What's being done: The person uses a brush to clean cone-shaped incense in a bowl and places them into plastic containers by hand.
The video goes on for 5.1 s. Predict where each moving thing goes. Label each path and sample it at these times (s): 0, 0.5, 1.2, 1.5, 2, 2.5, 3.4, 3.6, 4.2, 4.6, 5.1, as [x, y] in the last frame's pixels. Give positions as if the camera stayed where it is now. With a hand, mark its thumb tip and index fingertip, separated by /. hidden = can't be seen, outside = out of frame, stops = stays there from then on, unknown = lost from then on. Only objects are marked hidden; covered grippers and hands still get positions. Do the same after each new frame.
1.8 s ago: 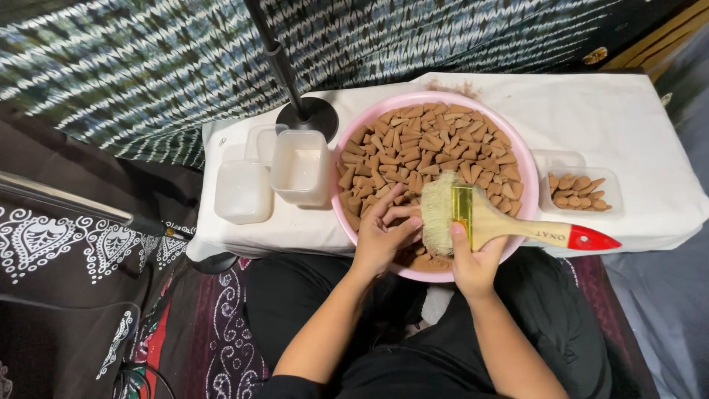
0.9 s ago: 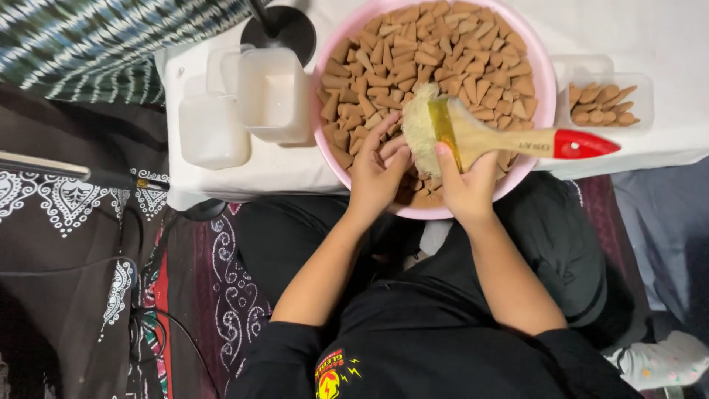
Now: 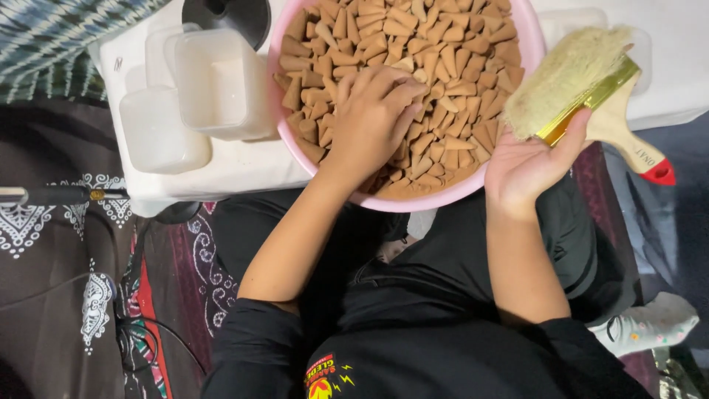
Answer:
wide wooden paintbrush with red tip: [598, 109] [597, 118] [470, 147] [460, 159] [486, 150] [501, 159] [478, 151] [494, 144] [477, 151] [471, 147] [493, 146]
brown incense cone: hidden hidden [378, 146] [381, 165] [382, 157] [379, 157] [374, 161] [379, 157] [365, 146] [365, 144] [378, 154]
left hand: [417, 104]/[422, 91] [433, 74]/[433, 38] [388, 152]/[374, 134] [382, 170]/[372, 153] [390, 169]/[377, 144] [378, 168]/[373, 145] [386, 172]/[379, 144] [374, 168]/[365, 139] [363, 157]/[358, 134] [361, 158]/[358, 138] [383, 167]/[371, 141]
right hand: [583, 116]/[581, 82] [586, 127]/[581, 87] [414, 167]/[441, 127] [407, 160]/[434, 121] [427, 165]/[473, 120] [435, 161]/[494, 128] [420, 164]/[471, 123] [436, 156]/[484, 117] [420, 170]/[472, 122] [421, 170]/[467, 125] [434, 160]/[486, 118]

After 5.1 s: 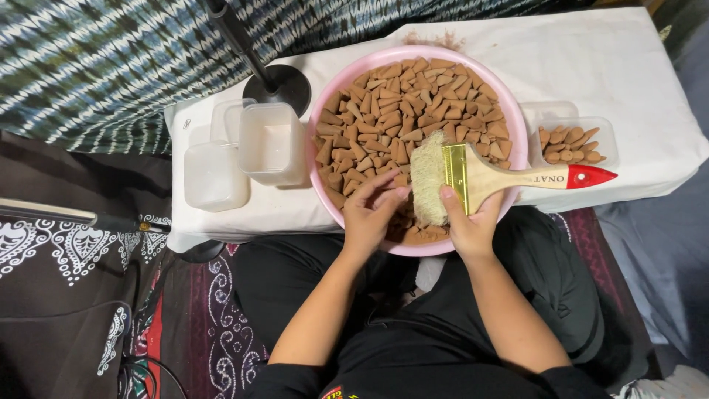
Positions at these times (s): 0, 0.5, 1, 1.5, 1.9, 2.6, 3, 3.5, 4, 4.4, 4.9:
wide wooden paintbrush with red tip: [493, 177] [482, 185] [496, 181] [488, 182] [501, 175] [486, 180] [508, 182] [494, 188] [509, 184] [515, 186] [515, 184]
brown incense cone: [401, 181] [393, 173] [404, 182] [400, 175] [416, 191] [399, 183] [417, 191] [388, 175] [400, 180] [422, 194] [423, 199]
left hand: [405, 190]/[396, 171] [397, 183]/[388, 163] [407, 193]/[400, 171] [402, 186]/[396, 162] [423, 208]/[414, 178] [405, 190]/[401, 167] [422, 203]/[407, 176] [391, 184]/[377, 161] [405, 190]/[397, 167] [429, 209]/[423, 182] [431, 210]/[425, 186]
right hand: [446, 188]/[487, 156] [430, 197]/[463, 160] [443, 190]/[483, 156] [436, 194]/[474, 156] [445, 186]/[491, 152] [438, 196]/[479, 159] [458, 188]/[509, 165] [441, 198]/[481, 169] [454, 192]/[504, 166] [459, 190]/[513, 164] [466, 188]/[515, 162]

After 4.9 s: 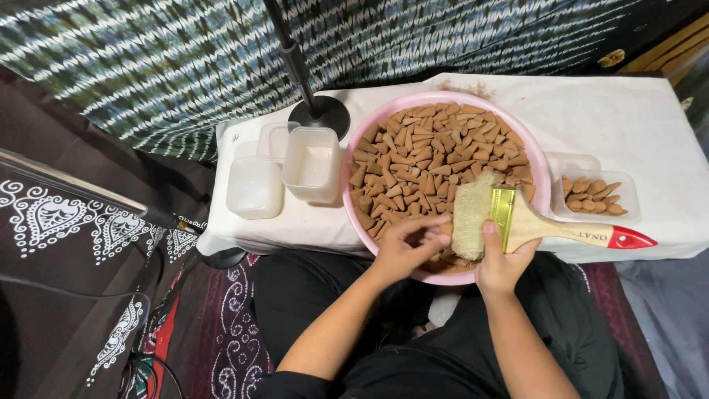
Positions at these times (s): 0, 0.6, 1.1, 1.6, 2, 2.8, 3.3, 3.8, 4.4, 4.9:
wide wooden paintbrush with red tip: [536, 225] [538, 231] [505, 250] [512, 232] [520, 220] [522, 241] [549, 228] [526, 231] [514, 222] [523, 222]
brown incense cone: [446, 228] [440, 222] hidden hidden hidden [442, 231] [451, 242] [427, 210] [432, 214] [435, 229]
left hand: [453, 240]/[449, 216] [438, 230]/[439, 207] [439, 229]/[440, 215] [424, 224]/[429, 220] [429, 238]/[430, 229] [449, 243]/[442, 213] [453, 249]/[457, 224] [422, 218]/[420, 191] [437, 219]/[434, 204] [441, 242]/[432, 220]
right hand: [488, 223]/[537, 204] [489, 225]/[531, 209] [454, 239]/[472, 229] [458, 238]/[479, 216] [473, 230]/[501, 211] [469, 233]/[501, 219] [493, 219]/[529, 206] [480, 221]/[520, 204] [468, 216]/[504, 200] [479, 220]/[513, 200]

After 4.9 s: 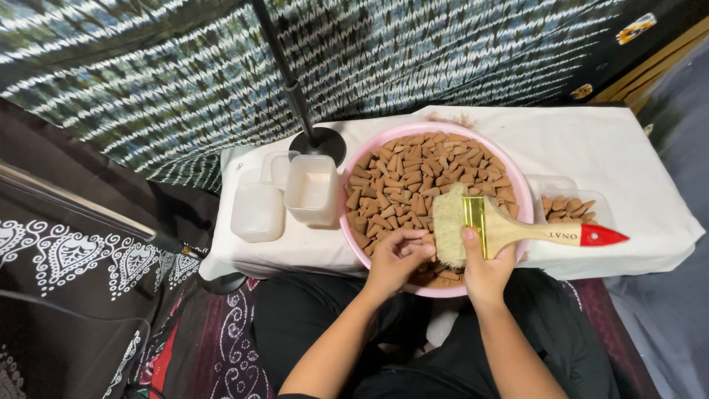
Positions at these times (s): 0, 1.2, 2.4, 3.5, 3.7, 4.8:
wide wooden paintbrush with red tip: [511, 229] [497, 229] [495, 236] [509, 232] [511, 238] [426, 247]
brown incense cone: [428, 239] [391, 215] [420, 233] [432, 237] [414, 220] [475, 241]
left hand: [435, 251]/[425, 231] [397, 218]/[391, 205] [427, 239]/[419, 225] [443, 244]/[436, 224] [433, 239]/[424, 217] [466, 259]/[473, 238]
right hand: [469, 229]/[500, 209] [457, 230]/[488, 211] [458, 238]/[489, 220] [465, 224]/[497, 210] [463, 232]/[495, 216] [470, 249]/[481, 233]

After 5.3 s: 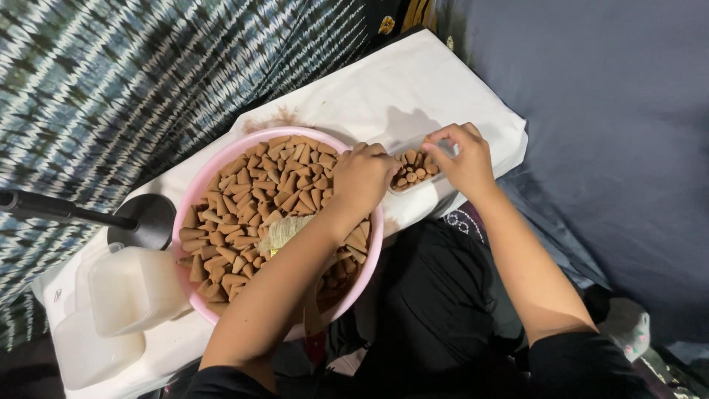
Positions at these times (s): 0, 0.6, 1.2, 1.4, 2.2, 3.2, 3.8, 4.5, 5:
wide wooden paintbrush with red tip: [304, 282] [304, 282] [304, 282] [304, 282] [304, 282] [310, 256] [406, 172] [377, 214] [409, 184]
left hand: [393, 171]/[393, 170] [401, 169]/[402, 163] [398, 171]/[404, 163] [383, 161]/[391, 146] [366, 184]/[370, 174] [288, 260]/[282, 229] [319, 278]/[306, 254] [290, 262]/[281, 253] [321, 257]/[303, 243]
right hand: [424, 145]/[433, 139] [422, 154]/[421, 154] [427, 157]/[421, 155] [436, 154]/[425, 148] [453, 164]/[450, 156] [330, 256]/[308, 237] [370, 194]/[403, 161] [352, 219]/[363, 191] [384, 198]/[407, 172]

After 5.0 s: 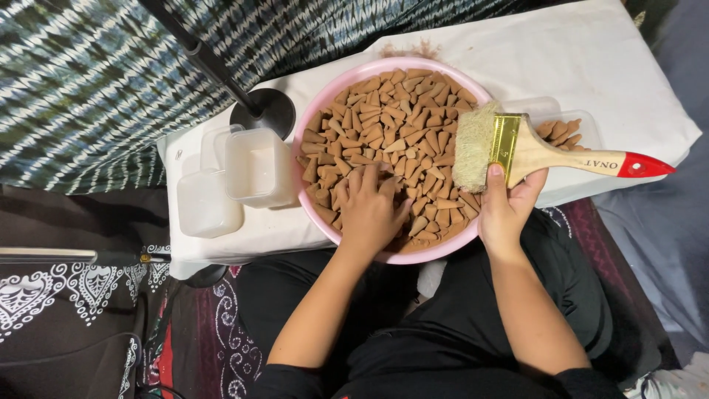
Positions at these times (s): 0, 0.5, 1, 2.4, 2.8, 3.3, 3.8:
wide wooden paintbrush with red tip: [543, 154] [544, 156] [539, 159] [489, 172] [472, 179] [503, 163] [473, 177]
brown incense cone: hidden hidden hidden [382, 170] [392, 188] [404, 189] [391, 185]
left hand: [406, 204]/[393, 184] [402, 177]/[398, 164] [406, 183]/[412, 165] [376, 183]/[369, 162] [400, 190]/[400, 172] [396, 194]/[398, 171] [398, 195]/[388, 161]
right hand: [497, 165]/[536, 145] [495, 165]/[537, 145] [493, 168]/[535, 147] [442, 189]/[492, 157] [425, 190]/[472, 160] [448, 175]/[499, 146] [429, 195]/[474, 163]

